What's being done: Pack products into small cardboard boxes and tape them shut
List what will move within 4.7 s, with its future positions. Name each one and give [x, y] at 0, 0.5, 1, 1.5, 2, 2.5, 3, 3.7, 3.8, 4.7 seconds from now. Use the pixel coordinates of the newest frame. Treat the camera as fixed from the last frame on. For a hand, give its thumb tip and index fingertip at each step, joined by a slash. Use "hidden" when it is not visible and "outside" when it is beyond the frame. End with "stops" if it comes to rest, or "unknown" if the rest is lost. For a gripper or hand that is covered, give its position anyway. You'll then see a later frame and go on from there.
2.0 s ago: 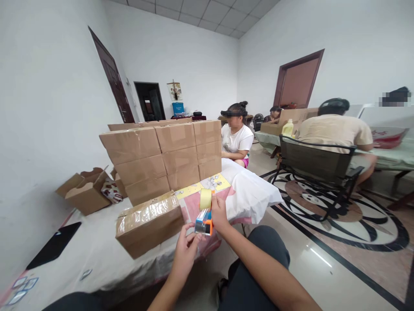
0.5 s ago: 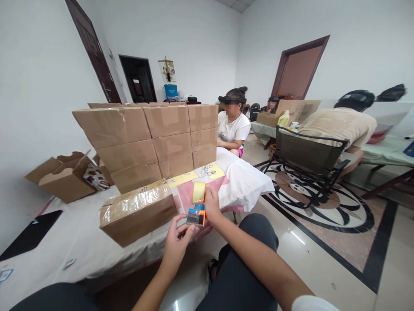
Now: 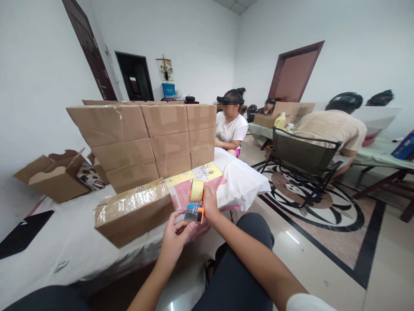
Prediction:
orange and blue tape dispenser: [195, 203] [195, 206] [195, 206] [200, 199] [204, 192] [208, 188] stops
strip of clear tape: hidden hidden hidden [193, 227] [173, 220] [174, 212] [160, 208] [128, 201] [128, 201] [136, 197]
left hand: [194, 222]/[185, 214] [194, 224]/[186, 216] [194, 224]/[186, 216] [198, 230]/[184, 212] [174, 218]/[171, 213] [164, 218]/[164, 213] [151, 216]/[152, 208] [134, 215]/[130, 199] [135, 215]/[133, 199] [141, 214]/[138, 201]

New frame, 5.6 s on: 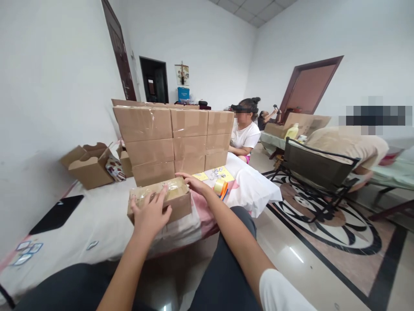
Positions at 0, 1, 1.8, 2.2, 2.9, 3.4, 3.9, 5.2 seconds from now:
small taped cardboard box: [160, 201] [160, 205] [159, 205] [159, 206] [159, 206] [188, 175] [251, 164] [236, 158]
left hand: [168, 204]/[168, 187] [166, 208]/[166, 191] [167, 205]/[167, 190] [167, 206]/[167, 191] [141, 203]/[129, 192] [135, 202]/[134, 196] [175, 224]/[175, 211] [91, 167]/[73, 159]
right hand: [185, 186]/[174, 177] [186, 191]/[172, 184] [180, 184]/[174, 184] [178, 183]/[175, 183] [182, 210]/[182, 179] [207, 185]/[217, 167] [248, 168]/[262, 166] [108, 177]/[113, 167]

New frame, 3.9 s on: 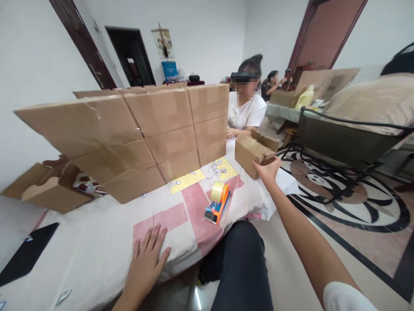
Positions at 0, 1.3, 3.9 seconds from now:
small taped cardboard box: [256, 154] [236, 146] [236, 146]
small cardboard box with notched flaps: [49, 188] [41, 187] [86, 256]
printed product packet: [89, 186] [79, 183] [170, 206]
left hand: [167, 249]/[166, 230] [43, 197]/[15, 191] [13, 310]/outside
right hand: [253, 161]/[272, 155] [76, 201]/[81, 186] [179, 210]/[177, 206]

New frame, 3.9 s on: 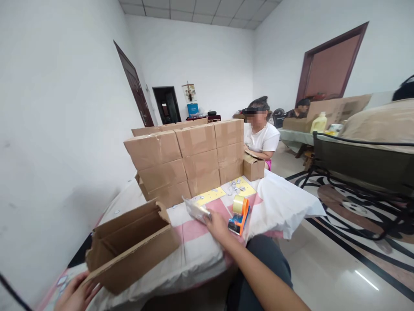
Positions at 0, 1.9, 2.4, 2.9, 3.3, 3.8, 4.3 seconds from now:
small cardboard box with notched flaps: [131, 248] [179, 230] [180, 231] [178, 240] [182, 240] [181, 233] [191, 236]
printed product packet: [198, 212] [164, 225] [166, 234] [182, 233] [182, 233] hidden hidden
left hand: [94, 272]/[89, 273] [154, 226]/[162, 221] [154, 226]/[162, 223] unknown
right hand: [205, 216]/[203, 213] [189, 222]/[191, 211] [191, 219]/[185, 222] [187, 216]/[186, 217] [205, 205]/[202, 212] [209, 192]/[206, 184] [214, 207]/[207, 205]

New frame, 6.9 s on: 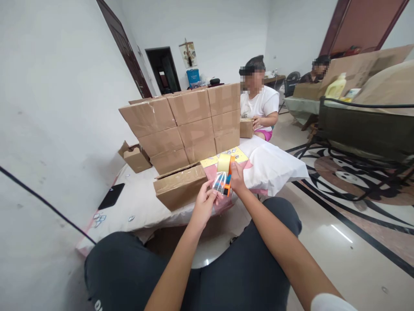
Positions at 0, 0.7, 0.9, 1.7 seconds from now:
left hand: [220, 188]/[215, 181] [221, 196]/[216, 186] [221, 197]/[215, 185] [218, 201]/[209, 187]

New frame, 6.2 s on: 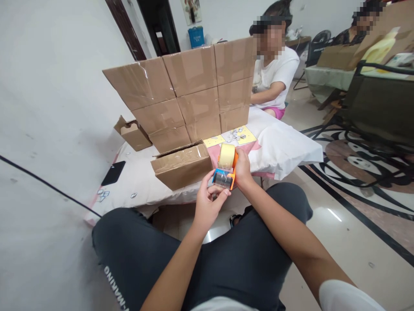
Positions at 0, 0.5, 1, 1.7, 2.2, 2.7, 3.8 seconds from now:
orange and blue tape dispenser: [226, 168] [224, 167] [225, 168] [223, 168] [223, 169] [226, 156] [211, 155]
strip of clear tape: hidden hidden hidden hidden hidden [211, 180] [190, 175]
left hand: [229, 189]/[216, 171] [226, 189]/[215, 171] [226, 188]/[216, 171] [219, 186]/[213, 171] [222, 188]/[215, 171] [211, 180]/[211, 177] [183, 174]/[185, 174]
right hand: [237, 147]/[231, 152] [236, 145]/[231, 153] [236, 147]/[231, 153] [234, 146]/[230, 154] [232, 150]/[229, 156] [233, 139]/[230, 144] [196, 169]/[197, 173]

